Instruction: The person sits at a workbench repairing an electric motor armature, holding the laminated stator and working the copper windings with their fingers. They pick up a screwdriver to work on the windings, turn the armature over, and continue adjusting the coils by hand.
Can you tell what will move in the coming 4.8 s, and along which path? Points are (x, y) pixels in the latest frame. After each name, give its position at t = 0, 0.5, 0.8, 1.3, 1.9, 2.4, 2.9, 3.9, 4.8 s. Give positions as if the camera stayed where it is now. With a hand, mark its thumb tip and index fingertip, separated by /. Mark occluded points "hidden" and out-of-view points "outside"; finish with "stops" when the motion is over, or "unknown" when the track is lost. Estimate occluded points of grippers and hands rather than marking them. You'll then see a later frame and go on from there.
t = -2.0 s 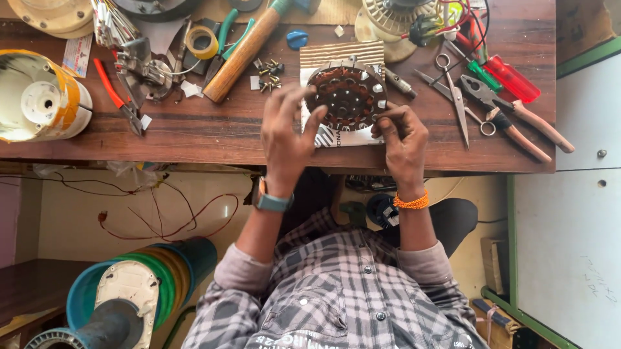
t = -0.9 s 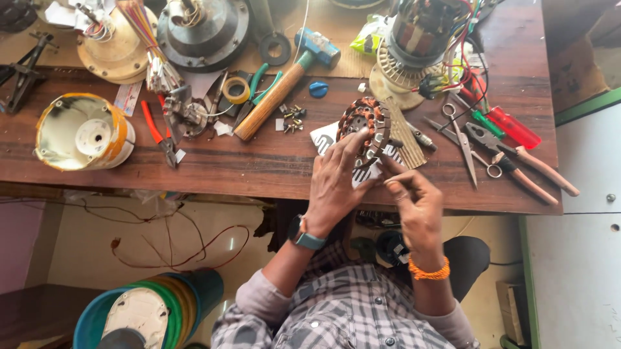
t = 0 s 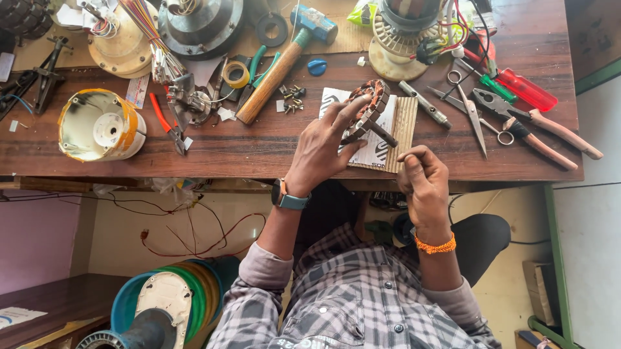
printed white corrugated cardboard piece: (374, 133) (374, 133) (372, 137) (371, 141) (354, 133) stops
left hand: (370, 148)/(366, 98) (376, 135)/(365, 87) (345, 143)/(337, 100) (367, 131)/(337, 85) (365, 123)/(381, 86) (357, 121)/(362, 70) (358, 129)/(368, 93) (367, 124)/(371, 95) (370, 123)/(365, 95)
right hand: (410, 157)/(401, 161) (425, 146)/(419, 139) (389, 140)/(398, 117) (400, 117)/(415, 93) (446, 194)/(447, 174) (363, 146)/(352, 135) (399, 135)/(382, 144) (395, 131)/(382, 134) (383, 142)/(378, 143)

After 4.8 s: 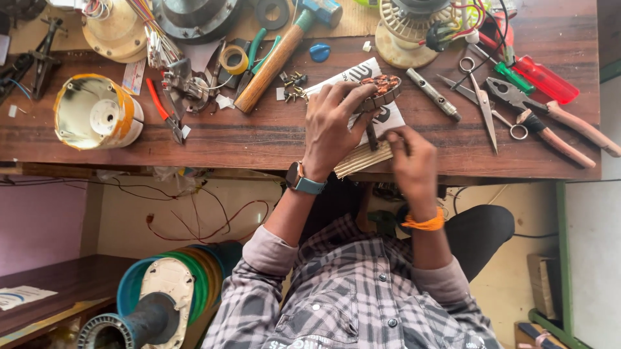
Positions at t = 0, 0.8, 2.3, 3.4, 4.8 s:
copper-wound motor stator with shaft: (374, 95) (379, 96) (375, 95) (387, 97) (392, 92)
left hand: (376, 113)/(371, 83) (379, 116)/(375, 86) (366, 103)/(358, 46) (393, 116)/(388, 88) (392, 93)/(393, 37)
right hand: (389, 133)/(384, 134) (395, 72)/(396, 70) (374, 127)/(378, 126) (427, 124)/(433, 122) (402, 111)/(416, 99)

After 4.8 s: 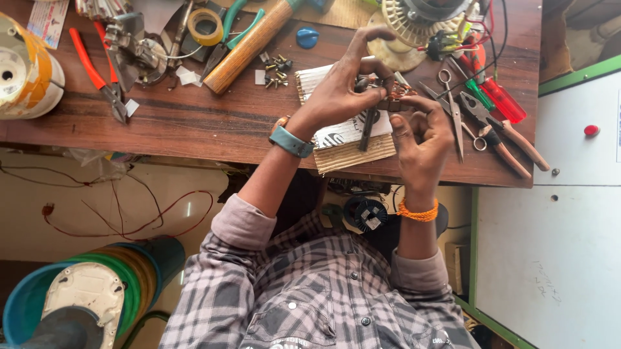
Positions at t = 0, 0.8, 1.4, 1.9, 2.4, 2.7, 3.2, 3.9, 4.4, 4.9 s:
copper-wound motor stator with shaft: (380, 94) (383, 97) (386, 96) (392, 91) (388, 93) (389, 93) (389, 97) (392, 93) stops
left hand: (379, 95)/(390, 39) (385, 115)/(396, 86) (388, 115)/(397, 86) (399, 92)/(383, 17) (393, 97)/(388, 26) (396, 103)/(403, 56) (394, 111)/(402, 86) (401, 102)/(388, 52) (401, 95)/(394, 42) (401, 92)/(406, 70)
right hand: (391, 115)/(403, 104) (408, 129)/(408, 134) (413, 75)/(421, 75) (395, 71)/(415, 67) (399, 114)/(402, 117) (379, 121)/(381, 125) (431, 110)/(431, 111) (409, 67)/(422, 67) (411, 95)/(419, 96) (399, 115)/(398, 122)

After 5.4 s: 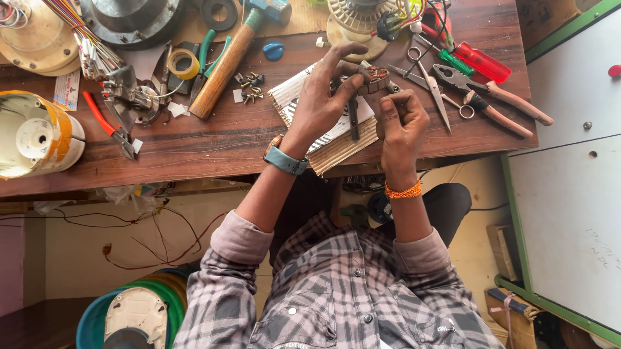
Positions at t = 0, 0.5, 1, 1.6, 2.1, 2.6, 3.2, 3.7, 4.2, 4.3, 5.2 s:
copper-wound motor stator with shaft: (362, 80) (359, 85) (351, 85) (348, 83) (351, 83) (362, 78) (356, 81) (355, 83) (357, 83) (357, 82) (369, 86)
left hand: (363, 80)/(362, 46) (368, 103)/(371, 70) (358, 105)/(359, 78) (365, 104)/(331, 32) (369, 98)/(335, 16) (369, 94)/(334, 16) (358, 96)/(355, 53) (361, 95)/(330, 31) (364, 94)/(337, 27) (365, 93)/(336, 23) (373, 101)/(377, 72)
right hand: (383, 98)/(383, 106) (364, 114)/(367, 116) (387, 86)/(392, 84) (365, 62)/(375, 56) (354, 66)/(367, 56) (372, 89)/(379, 92) (354, 106)/(358, 108) (362, 102)/(362, 103) (370, 91)/(368, 100) (370, 90)/(369, 101) (402, 142)/(393, 155)

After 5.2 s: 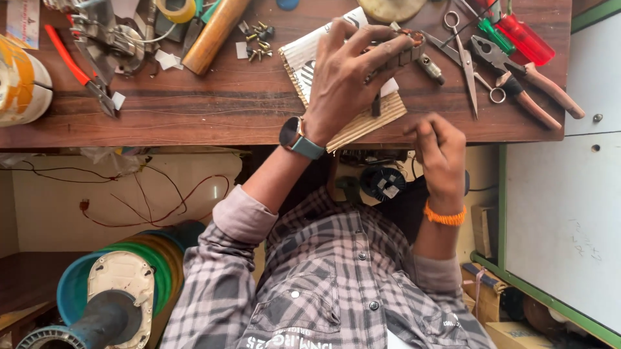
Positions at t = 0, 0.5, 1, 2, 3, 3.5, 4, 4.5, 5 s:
copper-wound motor stator with shaft: (394, 53) (385, 53) (353, 44) (333, 28) (330, 49) (351, 52) (377, 87) (343, 65) (315, 69)
left hand: (396, 72)/(407, 38) (377, 72)/(391, 28) (347, 64)/(345, 29) (332, 69)/(307, 28) (324, 81)/(317, 68) (336, 90)/(333, 81) (358, 116)/(349, 91) (336, 94)/(316, 73) (312, 99)/(287, 75)
right hand: (421, 122)/(407, 134) (354, 200)/(352, 197) (485, 204)/(472, 194) (520, 35)/(502, 73) (556, 141)/(516, 116) (411, 149)/(386, 130) (479, 27)/(464, 37) (419, 77)/(412, 72) (387, 76)/(373, 75)

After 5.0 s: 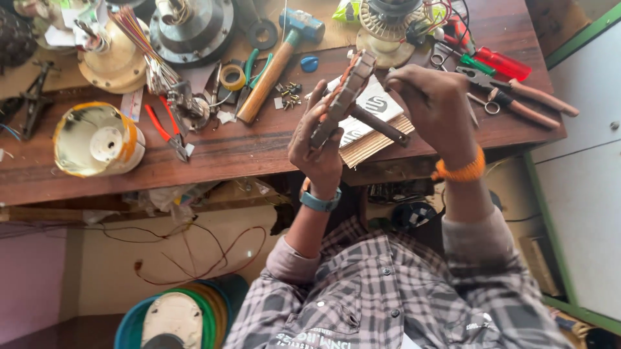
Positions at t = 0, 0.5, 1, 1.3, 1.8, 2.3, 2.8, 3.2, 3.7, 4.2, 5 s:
copper-wound motor stator with shaft: (343, 97) (326, 95) (344, 91) (355, 73) (371, 70) (360, 93) (359, 98) (364, 95) (370, 93) (367, 93) (360, 97)
left hand: (343, 121)/(324, 102) (324, 118)/(308, 98) (345, 111)/(331, 86) (358, 95)/(349, 68) (370, 88)/(375, 63) (356, 109)/(361, 82) (355, 115)/(361, 91) (365, 116)/(364, 84) (377, 90)/(356, 65) (374, 96)/(371, 51) (364, 119)/(365, 75)
right hand: (400, 96)/(389, 97) (378, 121)/(365, 115) (362, 135)/(359, 133) (378, 121)/(370, 132) (436, 114)/(424, 122) (362, 138)/(353, 126) (422, 111)/(411, 119) (385, 63)/(374, 62) (374, 60)/(368, 62) (397, 108)/(396, 115) (377, 125)/(373, 130)

